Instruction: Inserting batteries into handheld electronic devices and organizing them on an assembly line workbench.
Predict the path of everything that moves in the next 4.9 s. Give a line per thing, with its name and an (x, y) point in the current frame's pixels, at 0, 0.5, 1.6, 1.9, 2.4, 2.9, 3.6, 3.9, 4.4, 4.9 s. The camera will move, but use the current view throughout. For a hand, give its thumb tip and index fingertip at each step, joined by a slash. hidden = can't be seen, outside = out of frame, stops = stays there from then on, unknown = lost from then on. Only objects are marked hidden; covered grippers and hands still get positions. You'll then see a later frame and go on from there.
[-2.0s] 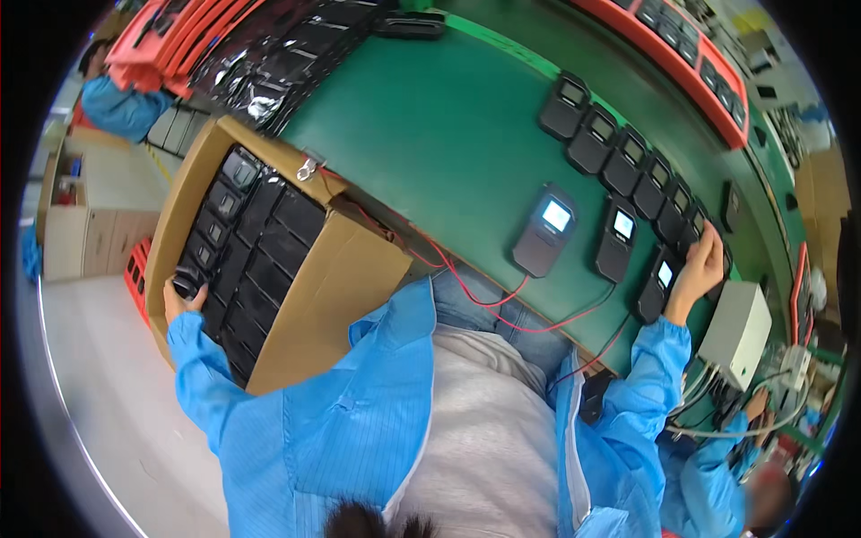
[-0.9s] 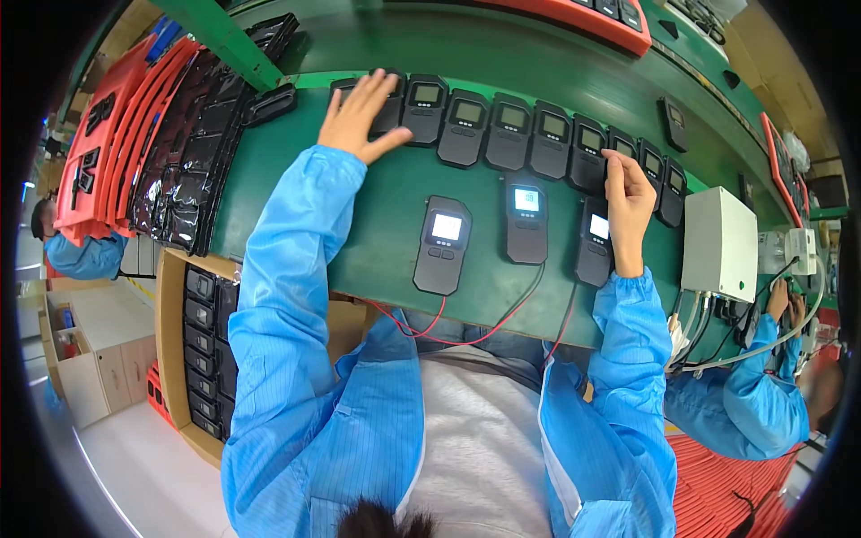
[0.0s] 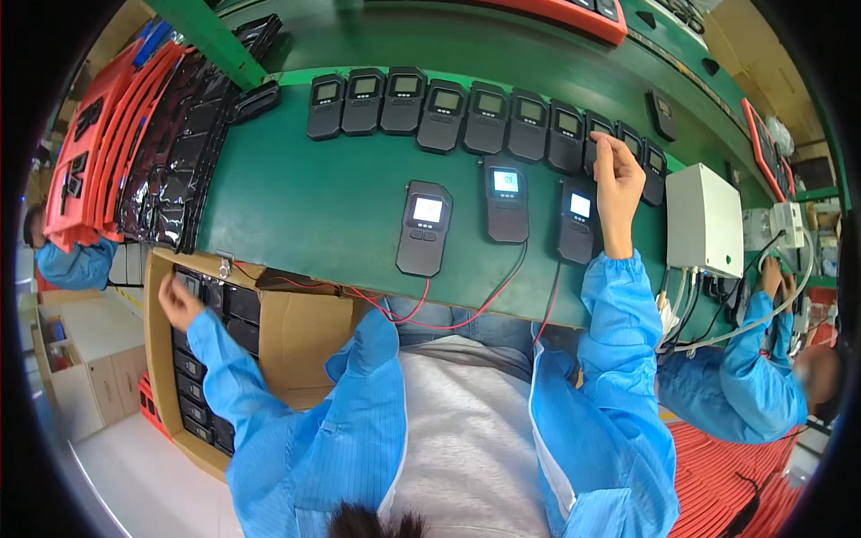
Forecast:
black handheld device: (576, 222) (576, 222) (576, 222) (576, 222) (576, 222) (576, 222) (576, 222) (552, 230) (582, 220) (566, 218)
black handheld device: hidden (194, 284) (177, 308) (177, 304) (158, 331) (172, 336) (183, 264) (324, 204) (273, 188) (265, 180)
black handheld device: hidden hidden hidden hidden hidden hidden (188, 268) (335, 206) (327, 172) (309, 173)
black handheld device: hidden hidden hidden hidden hidden hidden (194, 271) (342, 208) (334, 180) (334, 180)
left hand: (174, 281)/(166, 275) (201, 274)/(184, 282) (182, 303)/(164, 314) (189, 298)/(168, 310) (170, 321)/(154, 335) (188, 332)/(183, 338) (209, 277)/(169, 242) (298, 196)/(340, 170) (258, 217)/(294, 190) (327, 231)/(327, 177)
right hand: (602, 141)/(592, 135) (602, 142)/(592, 136) (603, 145)/(595, 139) (605, 146)/(596, 141) (598, 143)/(589, 137) (594, 144)/(587, 138) (577, 203)/(600, 191) (544, 229)/(576, 204) (606, 198)/(583, 201) (593, 201)/(573, 197)

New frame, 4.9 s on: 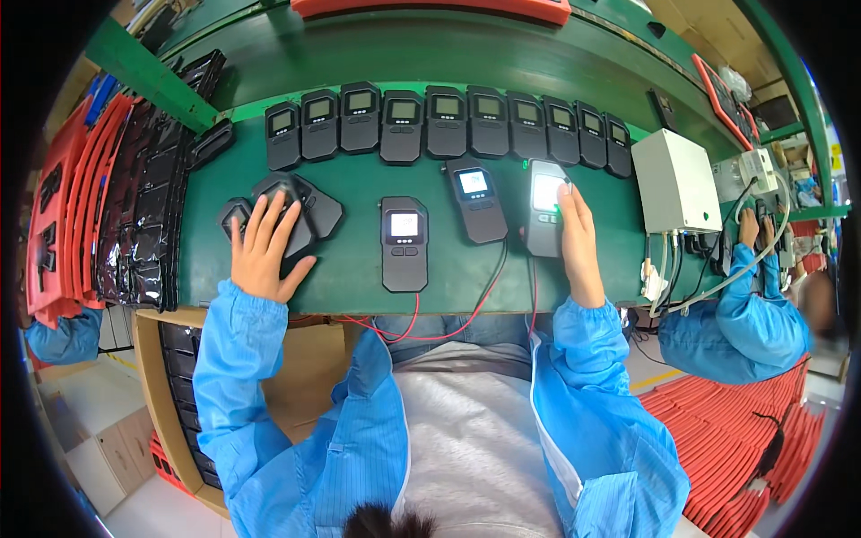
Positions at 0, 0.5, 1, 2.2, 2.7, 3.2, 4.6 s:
black handheld device: (545, 208) (584, 179) (585, 78) stops
black handheld device: (237, 219) (218, 237) (221, 251) (216, 211) (447, 177) (485, 257) (594, 228)
black handheld device: (280, 204) (249, 243) (258, 208) (254, 225) (254, 225) (254, 225) (222, 162)
black handheld device: (318, 208) (318, 208) (298, 210) (296, 210) (296, 210) (296, 210) (250, 144)
wired yellow and green batteries: hidden (542, 224) (542, 224) (499, 151) hidden hidden hidden
left hand: (307, 259)/(299, 206) (288, 278)/(258, 230) (338, 237)/(304, 180) (231, 224)/(206, 199) (461, 255)/(409, 157) (478, 311)/(451, 230) (264, 162)/(247, 139)
right hand: (567, 186)/(546, 184) (612, 160)/(583, 149) (558, 125)/(560, 112) (525, 138)/(475, 142) (470, 223)/(466, 198) (467, 300)/(477, 241) (587, 238)/(588, 229)

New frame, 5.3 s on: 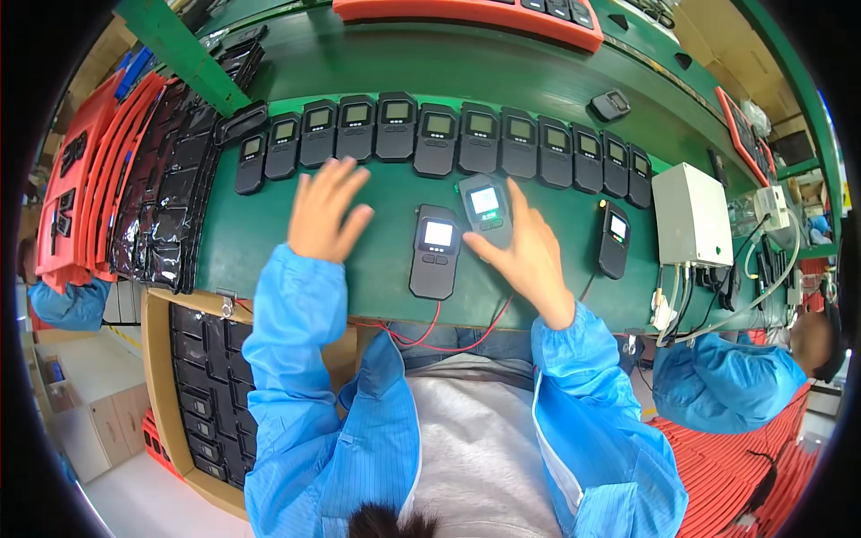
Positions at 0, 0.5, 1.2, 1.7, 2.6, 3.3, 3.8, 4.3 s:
black handheld device: (486, 210) (513, 210) (515, 118) (547, 87) stops
black handheld device: (250, 163) (246, 178) (305, 226) (292, 240) (430, 269) (462, 272) (543, 256) (545, 249)
black handheld device: (282, 147) (278, 169) (349, 230) stops
wired green batteries: hidden hidden (510, 236) (509, 239) (470, 268) hidden hidden hidden
left hand: (365, 215)/(360, 172) (291, 212)/(272, 176) (349, 277)/(338, 238) (308, 259)/(296, 231) (459, 316)/(419, 231) (468, 322)/(452, 233) (431, 268)/(404, 206) (450, 265)/(422, 208)
right hand: (481, 233)/(510, 195) (531, 205)/(511, 202) (529, 99)/(518, 96) (513, 229)/(519, 215) (490, 285)/(490, 240) (460, 320)/(482, 272) (543, 269)/(559, 231) (548, 263)/(563, 227)

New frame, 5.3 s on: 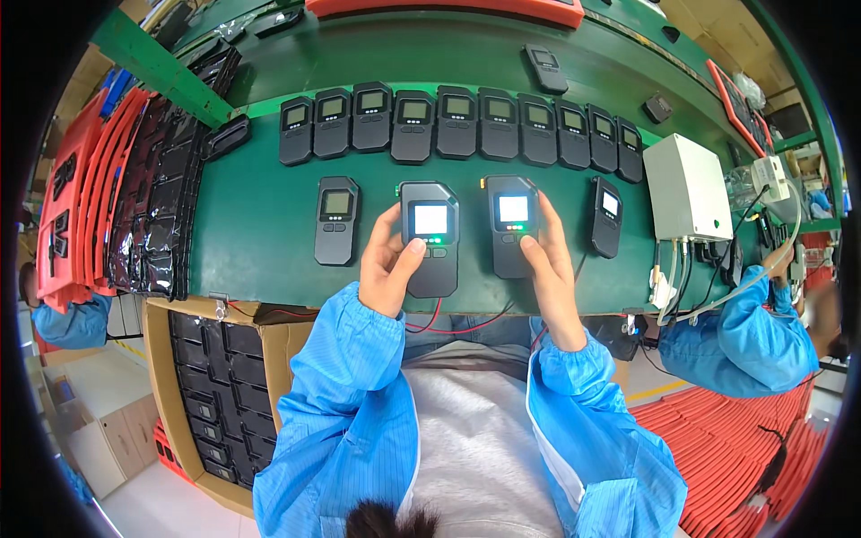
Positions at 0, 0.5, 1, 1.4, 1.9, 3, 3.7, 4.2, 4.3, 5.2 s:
black handheld device: (429, 238) (447, 242) (428, 246) (431, 163) (399, 40) (428, 33) stops
black handheld device: (335, 221) (335, 221) (335, 221) (335, 221) hidden (398, 239) (429, 278) (443, 296) (444, 295) (439, 277)
stack of black handheld devices: hidden hidden hidden hidden hidden hidden hidden (279, 26) (278, 24) (308, 42)
wired yellow and green batteries: hidden hidden hidden (458, 250) (442, 269) hidden hidden hidden hidden hidden
clear plastic bag: hidden hidden hidden hidden (250, 11) (250, 11) (250, 11) (266, 14) (269, 14) (292, 19)
left hand: (420, 242)/(408, 202) (422, 232)/(428, 209) (434, 259)/(421, 192) (470, 198)/(392, 107) (405, 63)/(374, 37) (418, 280)/(396, 188) (311, 35)/(292, 20) (274, 41)/(267, 21) (268, 43)/(272, 22) (297, 57)/(301, 41)
right hand: (524, 238)/(544, 190) (470, 285)/(469, 246) (439, 304)/(432, 262) (467, 263)/(454, 241) (458, 277)/(441, 252) (392, 311)/(396, 275) (424, 311)/(434, 290) (429, 327)/(432, 298) (428, 328)/(432, 300) (432, 307)/(434, 284)

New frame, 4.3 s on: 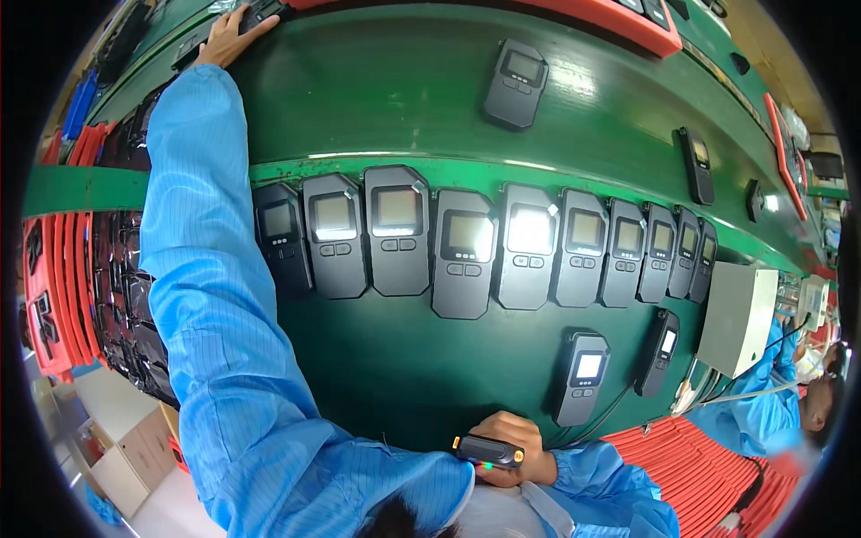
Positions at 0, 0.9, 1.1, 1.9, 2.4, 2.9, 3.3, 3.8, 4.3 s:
black handheld device: (488, 452) (486, 434) (484, 433) (477, 426) (456, 426) (463, 420) (463, 411) (481, 392) (473, 383)
stack of black handheld devices: (261, 13) (296, 45) (304, 57) (333, 37) outside (247, 24) (257, 24) (377, 386) (320, 334)
clear plastic bag: (199, 54) (254, 37) (278, 50) (576, 61) stops
left hand: (250, 39)/(251, 12) (284, 67)/(288, 41) (290, 64)/(276, 38) (371, 43)/(347, 10) (294, 6)/outside (257, 27)/(229, 17) (276, 20)/(234, 10) (374, 382)/(342, 326) (305, 332)/(252, 290)
right hand: (469, 469)/(473, 440) (472, 445)/(476, 425) (471, 443)/(473, 425) (463, 445)/(477, 433) (457, 449)/(482, 439) (461, 448)/(474, 415) (463, 437)/(476, 405) (470, 425)/(484, 389) (468, 427)/(478, 388)

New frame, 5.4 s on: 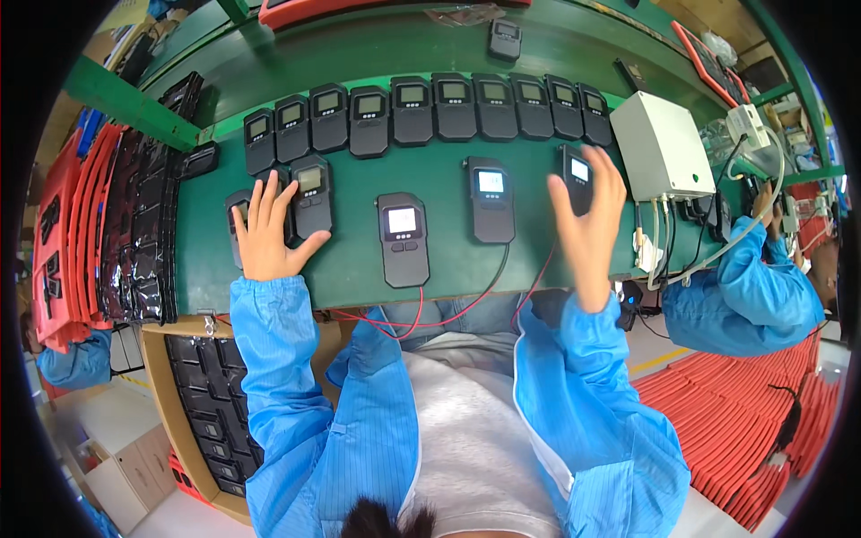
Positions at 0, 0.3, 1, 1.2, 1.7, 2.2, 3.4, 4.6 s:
black handheld device: (576, 179) (545, 183) (495, 187) (499, 187) (498, 193) (502, 193) stops
black handheld device: (491, 199) (491, 199) (443, 207) stops
black handheld device: (402, 239) (402, 213) (377, 200) (371, 217) (378, 208) (387, 213) stops
left hand: (329, 238)/(300, 180) (439, 275)/(440, 211) (425, 253)/(422, 188) (366, 274)/(348, 216) (404, 268)/(411, 239) (177, 335)/(160, 331) (198, 435)/(190, 444) (220, 444)/(220, 463)
right hand: (555, 190)/(579, 157) (531, 198)/(575, 156) (479, 208)/(522, 154) (486, 207)/(528, 157) (478, 221)/(543, 170) (481, 222)/(542, 172) (538, 184)/(538, 164) (545, 174)/(546, 154)

